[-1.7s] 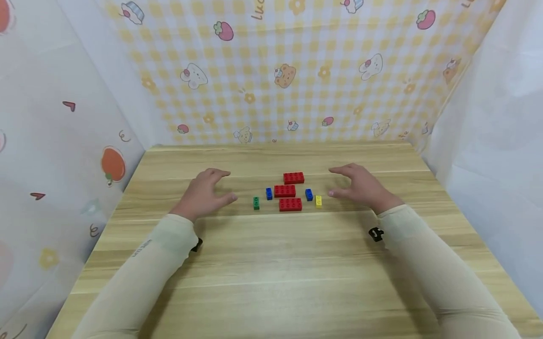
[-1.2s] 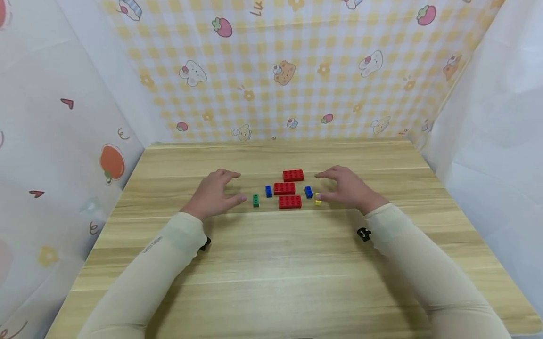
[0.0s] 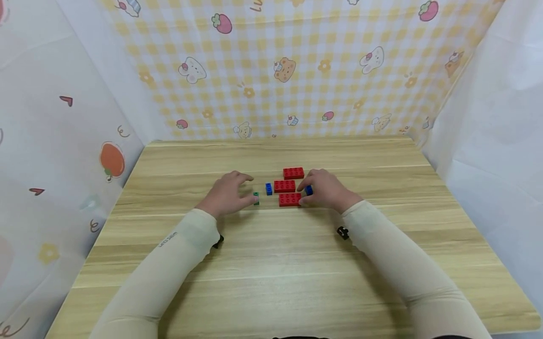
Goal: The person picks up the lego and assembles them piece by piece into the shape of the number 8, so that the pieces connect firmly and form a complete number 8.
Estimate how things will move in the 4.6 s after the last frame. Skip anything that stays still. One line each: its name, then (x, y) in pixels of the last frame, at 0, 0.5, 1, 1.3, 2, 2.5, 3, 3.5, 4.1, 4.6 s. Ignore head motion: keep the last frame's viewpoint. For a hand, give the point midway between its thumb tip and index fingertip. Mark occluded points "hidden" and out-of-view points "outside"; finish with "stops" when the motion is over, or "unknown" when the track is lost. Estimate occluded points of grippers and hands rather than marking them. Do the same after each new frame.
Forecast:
small green lego brick: (256, 198) (256, 198) (256, 198) (257, 196) (256, 196) (260, 194) (265, 195) (271, 193) (275, 192) (278, 193)
left hand: (251, 189) (253, 190) (255, 196) (254, 198) (252, 198) (256, 197) (262, 196) (266, 196) (272, 195) (275, 196)

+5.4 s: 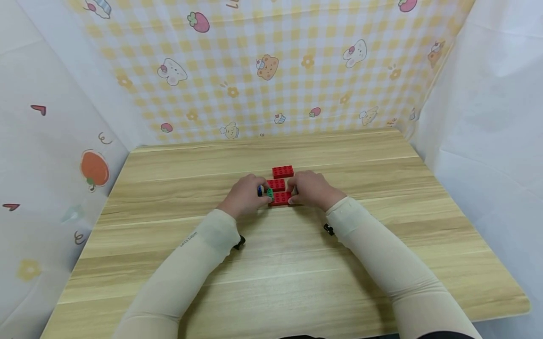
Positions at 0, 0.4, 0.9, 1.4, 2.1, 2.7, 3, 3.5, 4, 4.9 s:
right hand: (286, 200) (286, 200) (286, 199) (286, 200) (286, 200) (286, 200) (286, 200) (286, 199) (286, 199) (295, 186)

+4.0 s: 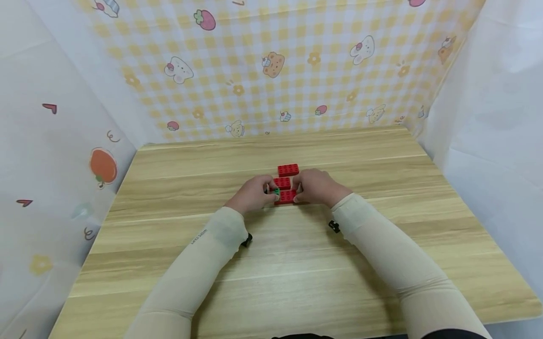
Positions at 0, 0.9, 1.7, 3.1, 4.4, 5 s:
right hand: (292, 198) (301, 184) (301, 186) (300, 187) (292, 192) (290, 192)

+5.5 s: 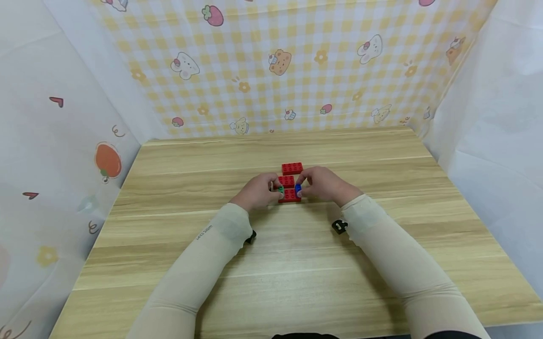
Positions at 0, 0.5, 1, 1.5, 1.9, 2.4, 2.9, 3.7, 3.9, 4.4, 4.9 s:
left hand: (279, 194) (278, 195) (278, 195) (278, 194) (278, 194) (279, 194) (278, 185) (274, 179) stops

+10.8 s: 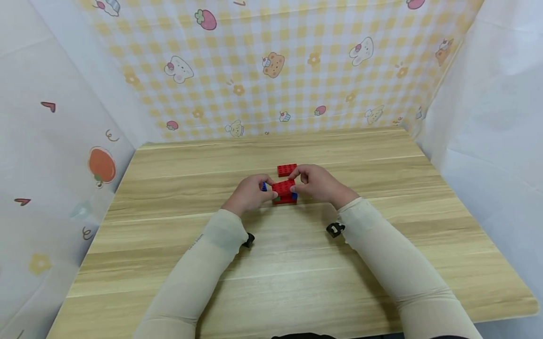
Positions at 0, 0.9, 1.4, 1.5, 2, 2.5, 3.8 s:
left hand: (273, 191) (274, 191) (275, 192) (275, 192) (275, 192) (275, 192) (263, 182)

